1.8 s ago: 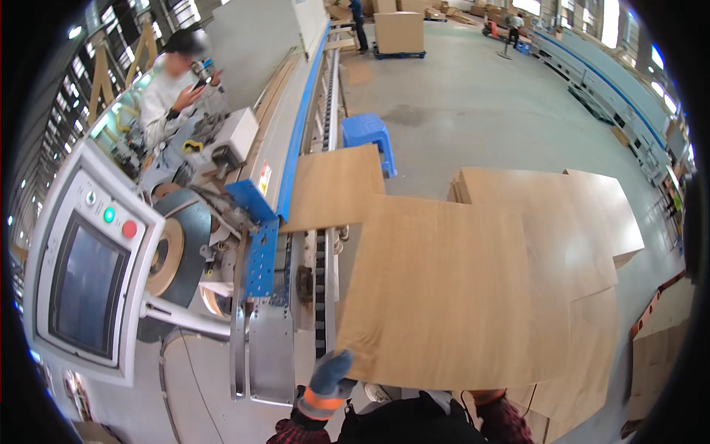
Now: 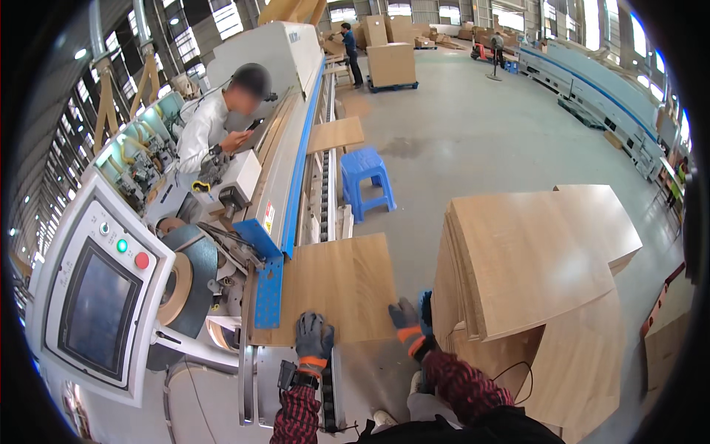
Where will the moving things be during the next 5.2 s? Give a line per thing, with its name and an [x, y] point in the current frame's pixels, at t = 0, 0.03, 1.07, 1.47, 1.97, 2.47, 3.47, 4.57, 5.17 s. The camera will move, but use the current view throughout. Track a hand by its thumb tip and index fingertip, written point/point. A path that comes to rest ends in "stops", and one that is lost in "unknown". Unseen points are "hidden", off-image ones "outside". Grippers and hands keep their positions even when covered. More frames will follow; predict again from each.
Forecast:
light wood panel: [327, 289] [329, 286] [314, 104] stops
light wood panel: [527, 258] [527, 258] [471, 309] [364, 372] [320, 349] [327, 287] [322, 102] stops
light wood panel: hidden hidden [530, 257] [530, 257] [530, 257] [530, 257] [534, 255] [309, 388] [316, 300]
left hand: [331, 329]/[320, 317] [331, 325]/[319, 313] [385, 348]/[387, 328] [294, 406]/[292, 405] [335, 395]/[320, 381] [330, 326]/[317, 317] [482, 296]/[472, 292] [282, 414]/[266, 408] [398, 348]/[393, 333]
right hand: [388, 306]/[388, 302] [389, 314]/[390, 308] [562, 333]/[563, 331] [460, 382]/[457, 374] [395, 370]/[396, 366] [388, 307]/[389, 303] [595, 274]/[601, 281] [425, 388]/[426, 385] [390, 326]/[393, 320]

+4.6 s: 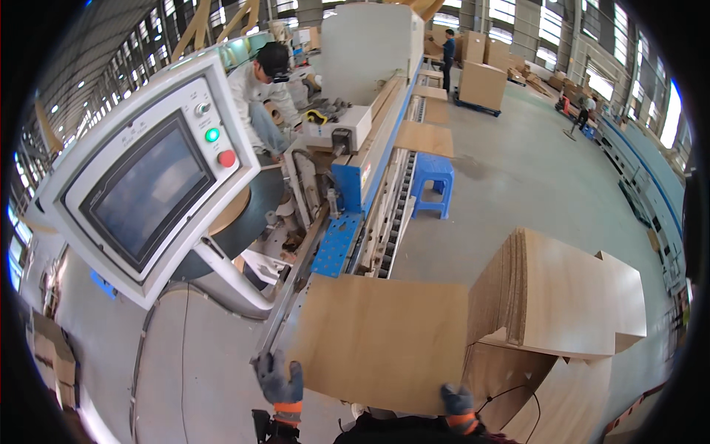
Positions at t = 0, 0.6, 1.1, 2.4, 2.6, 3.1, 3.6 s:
light wood panel: [383, 339] [399, 261] [428, 147] stops
light wood panel: [568, 294] [568, 294] [574, 286] [399, 346] [374, 336] [384, 275] [411, 229]
left hand: [300, 366]/[284, 355] [451, 331]/[447, 317] [531, 324]/[519, 287] [299, 377]/[297, 378] [292, 364]/[284, 362] [486, 314]/[484, 304] [528, 337]/[517, 292]
right hand: [444, 382]/[443, 381] [431, 315]/[433, 311] [433, 308]/[433, 307] [473, 373]/[471, 371] [433, 366]/[434, 366] [426, 307]/[431, 308] [442, 280]/[443, 281]

